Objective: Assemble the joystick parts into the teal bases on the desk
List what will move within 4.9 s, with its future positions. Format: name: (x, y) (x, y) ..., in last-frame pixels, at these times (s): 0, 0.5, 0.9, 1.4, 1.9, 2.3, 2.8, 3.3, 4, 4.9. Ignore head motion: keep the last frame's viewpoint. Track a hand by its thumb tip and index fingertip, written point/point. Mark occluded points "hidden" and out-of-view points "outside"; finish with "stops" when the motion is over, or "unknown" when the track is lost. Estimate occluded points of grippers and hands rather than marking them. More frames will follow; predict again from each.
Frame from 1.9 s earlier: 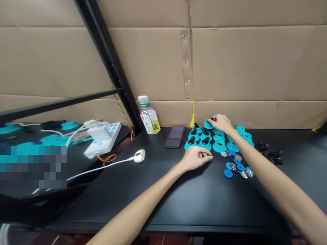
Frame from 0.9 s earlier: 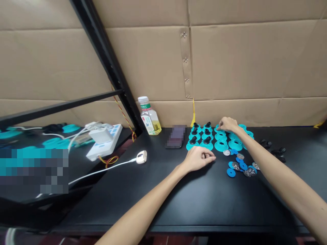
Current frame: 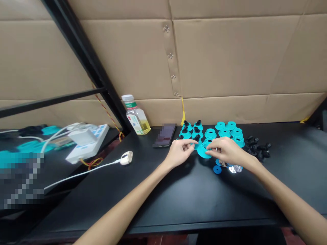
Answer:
teal round base: (203, 150) (202, 155) (203, 154) stops
silver metal disc: (214, 151) (214, 151) (214, 151) (214, 151) (214, 150) hidden hidden hidden (204, 153) (204, 153)
left hand: (193, 147)/(197, 146) (198, 153)/(200, 153) (203, 159)/(203, 153) (203, 162)/(201, 157) (205, 163)/(204, 160) (207, 162)/(204, 160) (207, 162)/(205, 160) (206, 161)/(205, 155) (206, 161)/(204, 150) (206, 160)/(203, 150)
right hand: (206, 152)/(209, 156) (206, 153)/(204, 154) (222, 136)/(223, 142) (214, 151)/(215, 150) (215, 149)/(217, 152) (216, 147)/(220, 152) (220, 147)/(223, 151) (217, 147)/(217, 151) (205, 150)/(205, 151) (214, 142)/(212, 141)

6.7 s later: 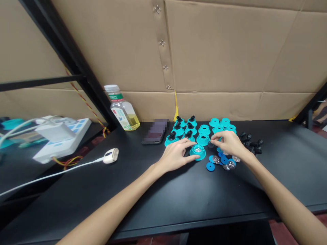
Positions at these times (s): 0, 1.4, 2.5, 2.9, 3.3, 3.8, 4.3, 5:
left hand: (199, 157)/(197, 145) (200, 157)/(197, 145) (202, 156)/(200, 145) (202, 157)/(202, 154) (203, 160)/(202, 154) (202, 158)/(202, 146) (202, 158)/(201, 139) (202, 158)/(200, 153)
right hand: (213, 140)/(212, 143) (220, 141)/(218, 146) (217, 137)/(214, 138) (213, 147)/(212, 148) (212, 147)/(211, 143) (212, 146)/(212, 145) (201, 145)/(201, 148) (204, 148)/(202, 151)

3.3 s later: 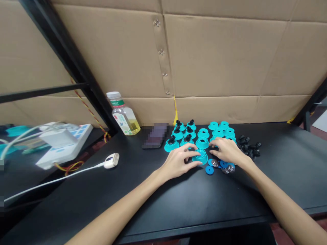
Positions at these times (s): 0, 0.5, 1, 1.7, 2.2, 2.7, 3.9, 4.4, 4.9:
left hand: (201, 163)/(201, 157) (200, 162)/(201, 149) (201, 161)/(200, 142) (201, 161)/(199, 157) (200, 160)/(199, 156) (200, 160)/(200, 158) (199, 157)/(200, 157) (199, 157)/(201, 157) (199, 157)/(204, 153)
right hand: (211, 150)/(209, 147) (210, 149)/(211, 148) (199, 149)/(199, 151) (203, 151)/(201, 154) (205, 152)/(198, 150) (201, 153)/(198, 149) (218, 150)/(217, 151) (220, 146)/(220, 147) (238, 142)/(241, 143)

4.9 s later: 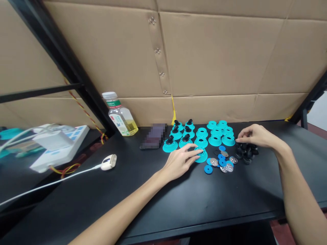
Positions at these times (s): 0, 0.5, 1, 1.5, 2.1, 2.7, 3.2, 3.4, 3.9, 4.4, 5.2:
black joystick part: (239, 144) (233, 142) (217, 142) (200, 148) stops
left hand: (198, 157)/(202, 152) (199, 156)/(203, 153) (202, 156)/(204, 153) (202, 158)/(196, 140) (202, 158)/(198, 143) (202, 158)/(200, 145) stops
right hand: (237, 141)/(240, 142) (231, 145)/(234, 145) (218, 138)/(217, 137) (201, 147)/(195, 145) (202, 148)/(198, 150) (203, 149)/(199, 150) (204, 149)/(202, 152) (203, 149)/(201, 152) (204, 149)/(204, 153) (205, 148)/(205, 152) (201, 149)/(203, 151)

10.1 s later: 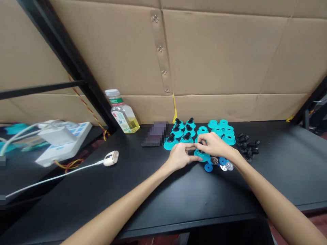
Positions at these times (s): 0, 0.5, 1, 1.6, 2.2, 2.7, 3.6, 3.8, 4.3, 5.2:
right hand: (198, 144)/(201, 147) (197, 141)/(208, 147) (198, 144)/(207, 149) (201, 139)/(205, 146) (196, 145)/(202, 146) (198, 138)/(206, 147) (195, 145)/(209, 153) (199, 141)/(203, 146) (197, 148)/(203, 150) (198, 142)/(201, 146)

